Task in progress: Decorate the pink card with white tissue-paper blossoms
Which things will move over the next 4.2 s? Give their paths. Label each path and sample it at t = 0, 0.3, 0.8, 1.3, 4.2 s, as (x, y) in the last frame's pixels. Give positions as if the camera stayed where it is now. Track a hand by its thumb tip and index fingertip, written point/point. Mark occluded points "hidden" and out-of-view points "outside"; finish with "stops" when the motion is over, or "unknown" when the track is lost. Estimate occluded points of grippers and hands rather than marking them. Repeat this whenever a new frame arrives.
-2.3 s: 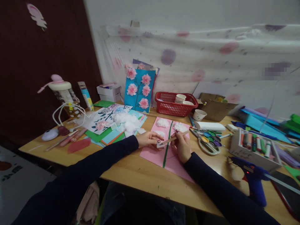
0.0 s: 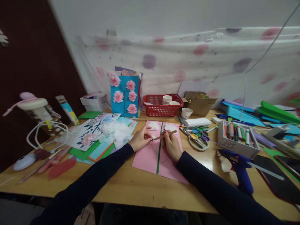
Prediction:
thin wooden craft stick tool: (164, 135) (167, 135) (165, 136) (162, 136) (186, 146)
left hand: (152, 140)/(152, 130) (152, 140)/(153, 129) (152, 140)/(153, 129) (151, 140)/(153, 129) (138, 131)/(138, 128)
right hand: (165, 131)/(162, 136) (169, 130)/(164, 136) (165, 132)/(161, 138) (161, 134)/(160, 139) (173, 143)/(166, 137)

